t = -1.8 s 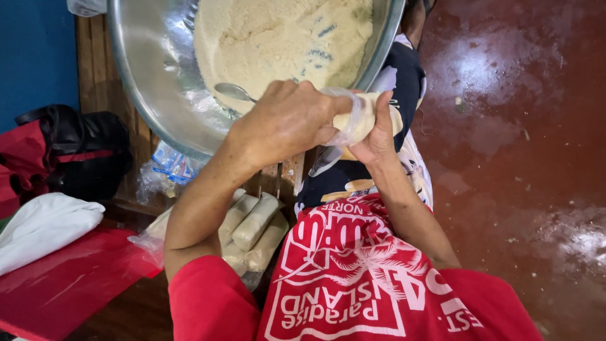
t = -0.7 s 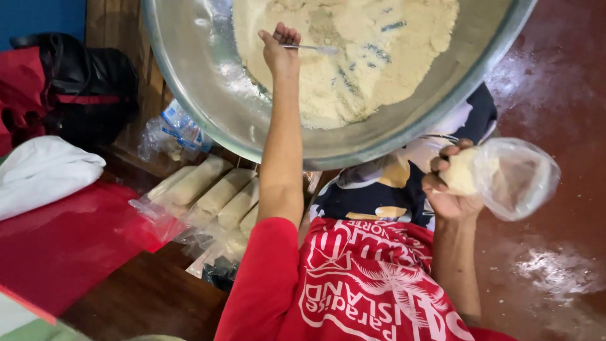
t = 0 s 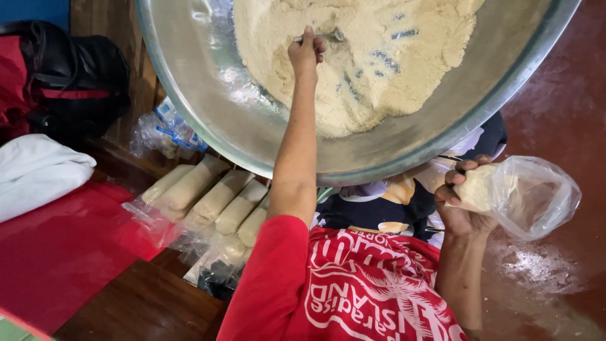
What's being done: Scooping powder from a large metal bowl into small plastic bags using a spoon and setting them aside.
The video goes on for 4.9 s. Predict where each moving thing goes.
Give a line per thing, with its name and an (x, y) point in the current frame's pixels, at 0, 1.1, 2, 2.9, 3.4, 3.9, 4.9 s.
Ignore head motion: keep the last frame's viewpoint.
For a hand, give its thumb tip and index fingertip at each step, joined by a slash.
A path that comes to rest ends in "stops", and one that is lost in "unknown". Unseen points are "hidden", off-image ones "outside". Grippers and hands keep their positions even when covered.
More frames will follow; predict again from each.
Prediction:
metal spoon: (320, 38) (368, 106) (396, 232) (304, 35) (318, 46) (348, 34) (297, 113)
open clear plastic bag of powder: (511, 193) (442, 155) (418, 198) (491, 182) (498, 174) (463, 158) (417, 150)
left hand: (309, 29)/(318, 37) (345, 74)/(355, 83) (429, 258)/(423, 239) (281, 26)/(290, 29) (308, 44)/(314, 44) (316, 16)/(326, 24) (280, 128)/(284, 128)
right hand: (502, 184)/(485, 162) (496, 169)/(454, 133) (444, 172)/(404, 150) (518, 199)/(489, 154) (554, 196)/(496, 140) (520, 180)/(474, 127) (506, 178)/(474, 147)

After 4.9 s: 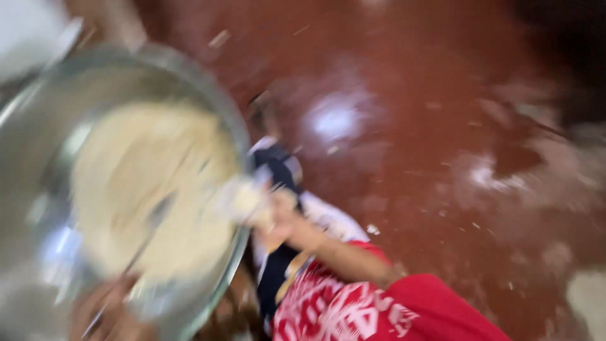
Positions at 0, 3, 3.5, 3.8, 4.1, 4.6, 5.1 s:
metal spoon: (134, 260) hidden (145, 261) (144, 245) (114, 230) (141, 224) (161, 209)
open clear plastic bag of powder: (244, 202) (220, 234) (251, 216) (281, 165) (290, 158) (284, 153) (250, 141)
right hand: (295, 165)/(268, 170) (248, 201)/(228, 210) (264, 197)/(242, 205) (289, 164)/(271, 164) (305, 173)/(273, 159) (299, 159)/(268, 154) (264, 133)/(240, 131)

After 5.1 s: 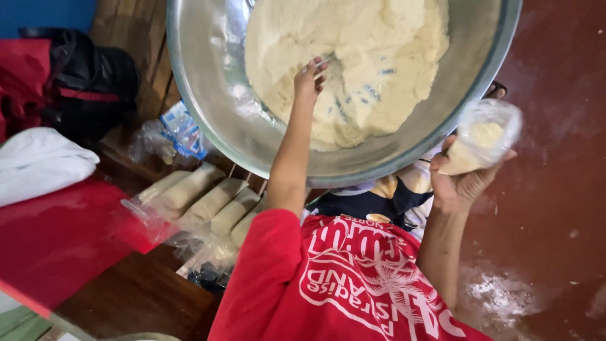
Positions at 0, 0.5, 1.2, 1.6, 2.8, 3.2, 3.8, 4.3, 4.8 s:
metal spoon: (319, 64) (327, 65) (323, 78) (320, 89) hidden (321, 121) (353, 144) (363, 148) (319, 81)
open clear plastic bag of powder: (480, 139) (437, 115) (395, 117) (400, 130) (394, 151) (397, 157) (392, 159) (392, 162) (423, 156)
left hand: (313, 59)/(320, 57) (298, 57)/(311, 57) (372, 155)/(383, 146) (308, 107)/(324, 106) (382, 159)/(392, 155) (384, 166)/(397, 145) (376, 155)/(369, 136) (388, 155)/(387, 145) (331, 83)/(332, 84)
right hand: (509, 158)/(479, 116) (476, 119)/(447, 110) (433, 110)/(409, 110) (414, 125)/(386, 109) (414, 136)/(393, 128) (422, 146)/(394, 130) (425, 155)/(400, 139) (436, 150)/(397, 141) (464, 145)/(429, 139)

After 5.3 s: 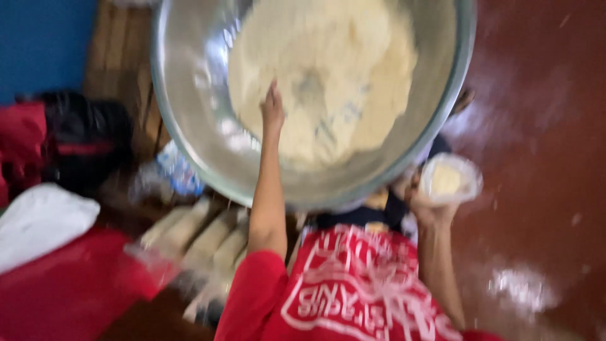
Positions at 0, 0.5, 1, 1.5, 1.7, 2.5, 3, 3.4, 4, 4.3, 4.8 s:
metal spoon: (302, 68) (304, 40) (296, 56) (304, 70) (276, 42) (313, 2) (292, 69) (259, 88) (275, 139) (277, 134) (284, 138)
open clear plastic bag of powder: (448, 181) (450, 176) (444, 177) (443, 179) (442, 176) (445, 178) (442, 184) (446, 183) (457, 200) (454, 208) (464, 216)
left hand: (275, 87)/(275, 79) (300, 50)/(299, 45) (292, 60)/(293, 56) (306, 73)/(307, 72) (271, 51)/(272, 49) (316, 14)/(315, 11) (295, 73)/(300, 73) (256, 89)/(258, 89) (266, 138)/(270, 135) (269, 141)/(273, 135) (281, 139)/(283, 133)
right hand: (463, 174)/(433, 165) (477, 165)/(444, 161) (468, 170)/(436, 153) (467, 169)/(438, 150) (470, 160)/(437, 155) (475, 161)/(438, 154) (472, 165)/(438, 159) (479, 183)/(447, 167) (477, 178)/(445, 169) (474, 179)/(438, 181) (480, 184)/(443, 184)

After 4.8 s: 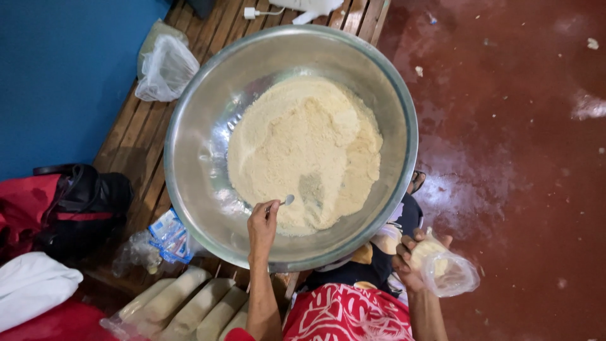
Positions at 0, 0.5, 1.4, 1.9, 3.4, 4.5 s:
metal spoon: (279, 205) (285, 203) (294, 205) (296, 204) (266, 172) (272, 172)
open clear plastic bag of powder: (442, 267) (434, 267) (439, 278) (446, 281) (458, 276) (416, 226)
left hand: (277, 205)/(279, 201) (283, 204)/(285, 199) (292, 204)/(294, 202) (294, 203)/(295, 202) (251, 168)/(261, 169) (249, 168)/(261, 169)
right hand: (449, 238)/(419, 238) (442, 237)/(413, 240) (449, 247)/(418, 244) (458, 252)/(426, 249) (441, 261)/(433, 251) (438, 229)/(412, 219)

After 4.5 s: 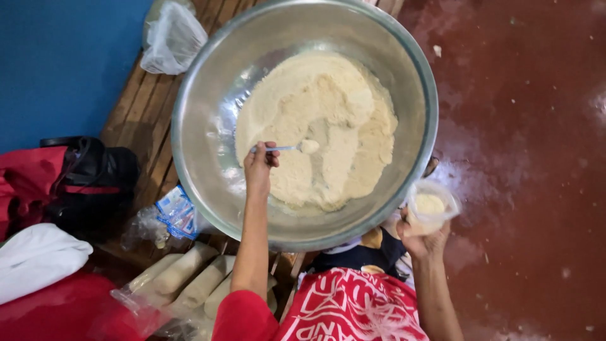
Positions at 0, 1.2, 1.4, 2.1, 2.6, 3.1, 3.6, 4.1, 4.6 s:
metal spoon: (283, 149) (301, 146) (305, 145) (297, 158) (319, 151) (331, 163) (349, 181) (352, 175) (360, 195)
open clear plastic bag of powder: (430, 207) (396, 210) (415, 221) (431, 225) (409, 212) (400, 211) (401, 220) (383, 231) (397, 237)
left hand: (260, 144)/(273, 145) (356, 198)/(365, 198) (287, 137)/(299, 142) (287, 153)/(295, 155) (298, 140)/(309, 145) (377, 202)/(386, 204) (345, 200)/(352, 195) (389, 226)/(391, 218) (410, 234)/(410, 230)
right hand: (453, 211)/(426, 200) (429, 205)/(396, 198) (443, 220)/(411, 204) (452, 231)/(425, 210) (442, 213)/(414, 196) (435, 211)/(405, 199) (415, 212)/(391, 211) (407, 210)/(372, 208) (424, 234)/(414, 223)

